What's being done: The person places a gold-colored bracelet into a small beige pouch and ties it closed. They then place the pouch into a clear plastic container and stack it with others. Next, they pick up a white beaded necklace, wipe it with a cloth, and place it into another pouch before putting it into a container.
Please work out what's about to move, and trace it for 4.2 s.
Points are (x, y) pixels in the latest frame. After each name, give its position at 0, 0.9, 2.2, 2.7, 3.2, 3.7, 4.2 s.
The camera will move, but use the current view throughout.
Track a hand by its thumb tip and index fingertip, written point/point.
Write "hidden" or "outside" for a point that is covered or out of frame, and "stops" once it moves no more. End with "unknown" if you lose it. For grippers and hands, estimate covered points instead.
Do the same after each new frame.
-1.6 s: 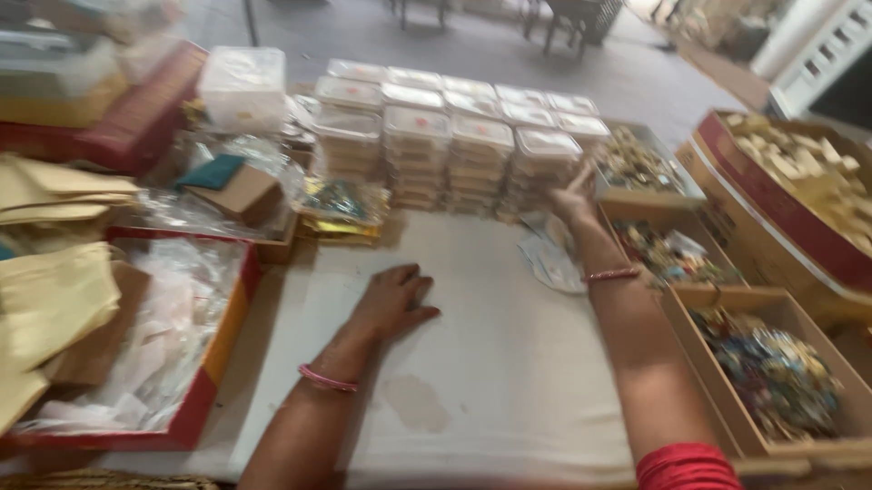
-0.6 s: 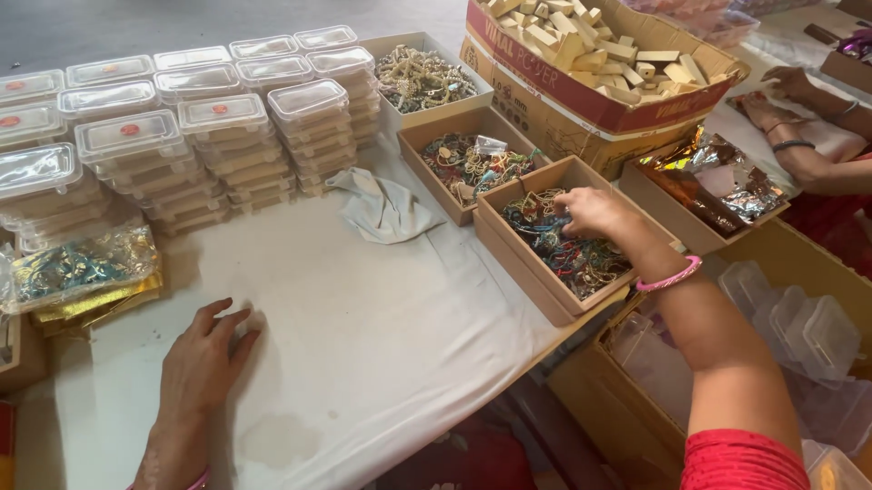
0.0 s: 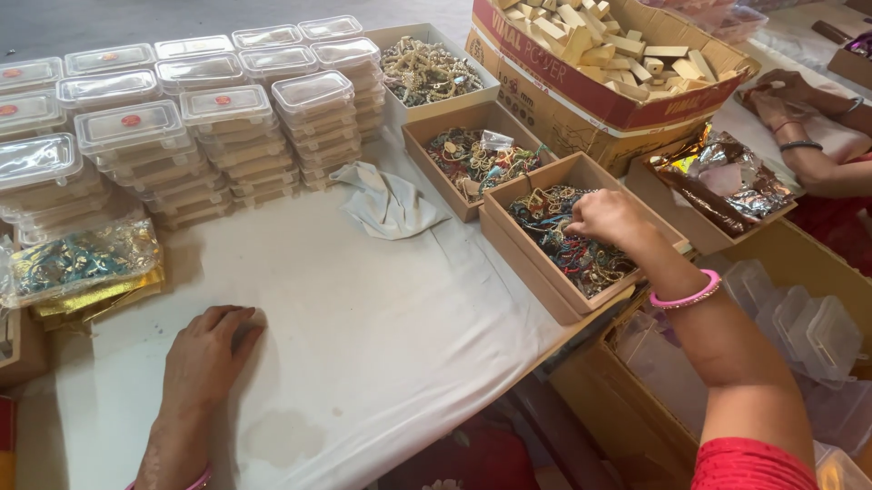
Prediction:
white beaded necklace: hidden hidden (563, 89) (298, 295) (305, 288) (336, 253) (314, 279)
white wiping cloth: (387, 201) (387, 201) (387, 201) (383, 207) (387, 188) (271, 281) (371, 194)
left hand: (256, 331)/(248, 311) (255, 336)/(250, 318) (273, 301)/(251, 301) (246, 294)/(240, 290) (282, 323)/(260, 303) (284, 326)/(265, 306) (288, 308)/(269, 310)
right hand: (572, 232)/(574, 225) (573, 215)/(571, 210) outside (356, 206)/(352, 189) (381, 218)/(377, 206) (282, 321)/(263, 302) (360, 229)/(365, 207)

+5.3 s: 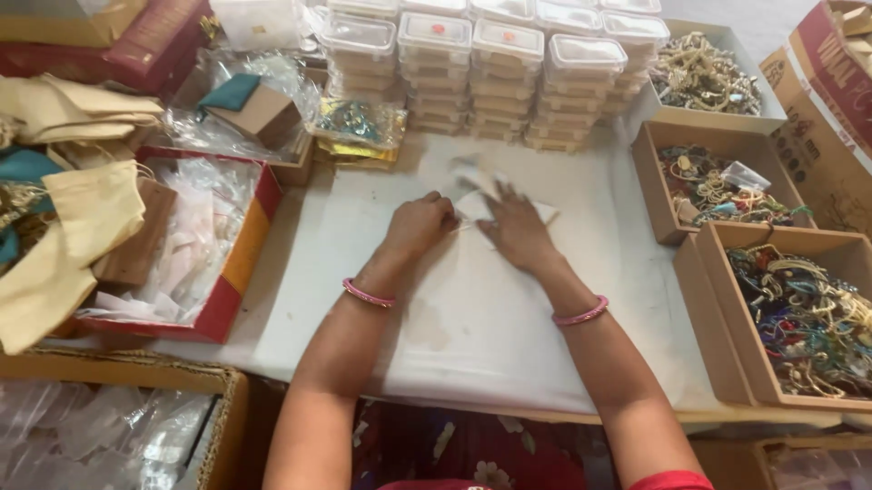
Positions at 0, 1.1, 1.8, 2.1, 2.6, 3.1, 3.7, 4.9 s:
white beaded necklace: (463, 225) (494, 206) (503, 206) (488, 229) (488, 218) (492, 220) (497, 238) (487, 207)
white wiping cloth: (488, 197) (547, 160) (561, 171) (512, 183) (538, 162) (527, 175) (493, 165) (544, 174)
left hand: (454, 221)/(447, 218) (449, 209)/(437, 208) (473, 218)/(467, 218) (476, 242)/(458, 231) (449, 216)/(445, 204) (466, 233)/(455, 225) (477, 236)/(476, 234) (465, 222)/(444, 193)
right hand: (474, 227)/(480, 195) (559, 189)/(553, 179) (573, 199)/(563, 185) (528, 207)/(519, 194) (550, 197)/(545, 178) (536, 201)/(536, 194) (518, 200)/(509, 188) (529, 201)/(545, 185)

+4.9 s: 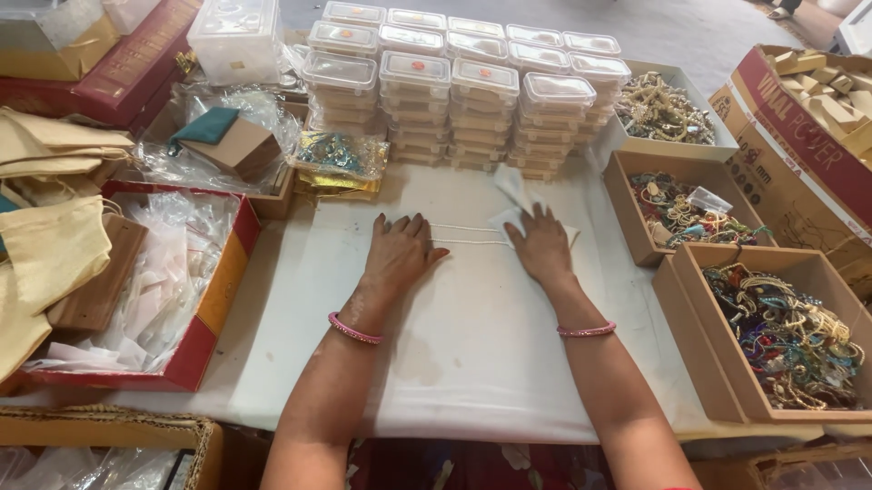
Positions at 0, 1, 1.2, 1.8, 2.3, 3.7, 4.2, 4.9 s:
white beaded necklace: (467, 235) (465, 233) (512, 231) (465, 229) (442, 229) (449, 238) (452, 241) (450, 259)
white wiping cloth: (520, 201) (494, 174) (447, 229) (499, 175) (478, 212) (560, 221) stops
left hand: (445, 251)/(423, 223) (433, 249)/(431, 238) (425, 248)/(425, 237) (429, 248)/(425, 241) (429, 247)/(425, 236) (428, 242)/(415, 235) (452, 250)/(450, 244) (451, 231)/(443, 244)
right hand: (507, 228)/(522, 212) (510, 225)/(501, 201) (451, 261)/(447, 230) (513, 221)/(504, 196) (461, 247)/(476, 215) (473, 234)/(473, 215) (459, 240)/(461, 231) (459, 246)/(464, 243)

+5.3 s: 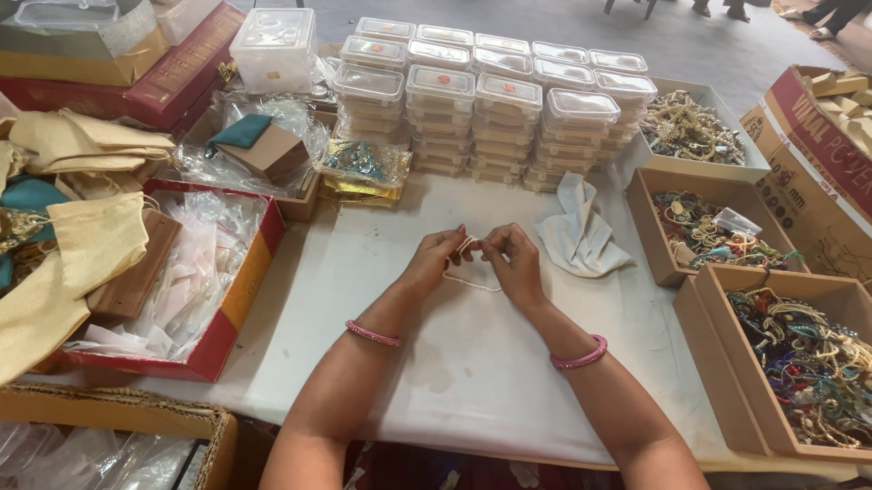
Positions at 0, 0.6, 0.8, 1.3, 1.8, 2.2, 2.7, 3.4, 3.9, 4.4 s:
white beaded necklace: (469, 261) (470, 244) (473, 237) (465, 246) (473, 238) (467, 235) (469, 243) (468, 242) (460, 245) (472, 252)
left hand: (463, 229)/(477, 248) (471, 248)/(466, 249) (466, 232)/(475, 235) (466, 254)/(464, 242) (474, 242)/(474, 243) (467, 234)/(472, 238) (468, 249)/(467, 243) (470, 246)/(466, 236) (470, 247)/(465, 237) (315, 195)/(260, 167)
right hand: (482, 244)/(491, 246) (487, 246)/(492, 247) (484, 245)/(495, 245) (481, 257)/(478, 252) (482, 250)/(487, 244) (481, 250)/(482, 241) (478, 255)/(478, 248) (481, 253)/(474, 238) stops

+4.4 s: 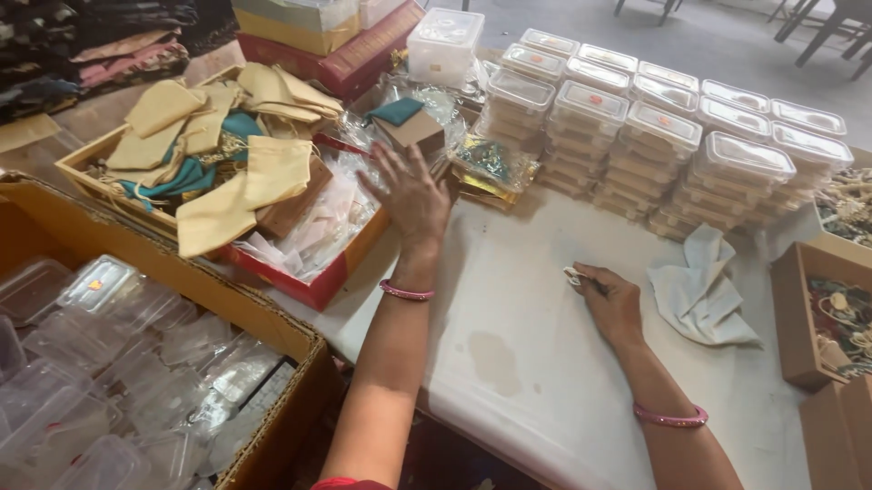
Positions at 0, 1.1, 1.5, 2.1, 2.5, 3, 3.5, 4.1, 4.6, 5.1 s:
white beaded necklace: (572, 276) (574, 276) (574, 281) (578, 289) (572, 292) (570, 295) hidden hidden hidden (570, 284)
small clear plastic bag: hidden (567, 250) (564, 248) (567, 293) (565, 293) (567, 294) (572, 275) (573, 276) (566, 290) (565, 289)
left hand: (444, 179)/(408, 143) (552, 236)/(561, 225) (571, 262)/(575, 252) (570, 294)/(607, 256) (569, 313)/(579, 274) (577, 320)/(591, 270) (586, 278)/(580, 266) (575, 273)/(568, 269) (575, 314)/(585, 273) (575, 310)/(579, 272)
right hand: (580, 281)/(577, 264) (583, 280)/(582, 261) (592, 275)/(580, 271) (585, 279)/(581, 281) (580, 282)/(575, 283) (573, 286)/(568, 286) (581, 284)/(579, 277) (577, 282)/(574, 278) stops

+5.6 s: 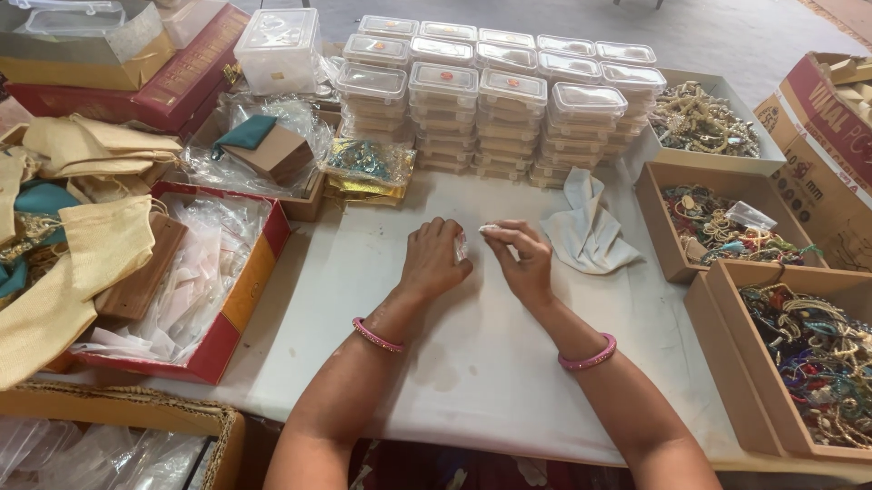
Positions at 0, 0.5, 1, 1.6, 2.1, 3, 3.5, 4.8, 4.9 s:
white beaded necklace: (488, 230) (471, 265) (479, 264) hidden hidden (472, 245) (460, 249) (466, 246) hidden
small clear plastic bag: (461, 249) (467, 265) (475, 258) (481, 259) (478, 264) (466, 252) (458, 250) (465, 247) hidden
left hand: (465, 262)/(459, 233) (463, 247)/(468, 229) (476, 239)/(470, 237) (481, 260)/(475, 240) (491, 280)/(480, 245) (482, 257)/(467, 244) (473, 253)/(461, 241) (466, 262)/(469, 239) (466, 260)/(470, 232)
right hand: (487, 238)/(486, 231) (474, 253)/(466, 254) (480, 251)/(477, 248) (486, 250)/(481, 251) (481, 251)/(479, 253) (476, 248)/(480, 240) (477, 257)/(468, 252) (469, 268)/(459, 258) (468, 264)/(458, 254)

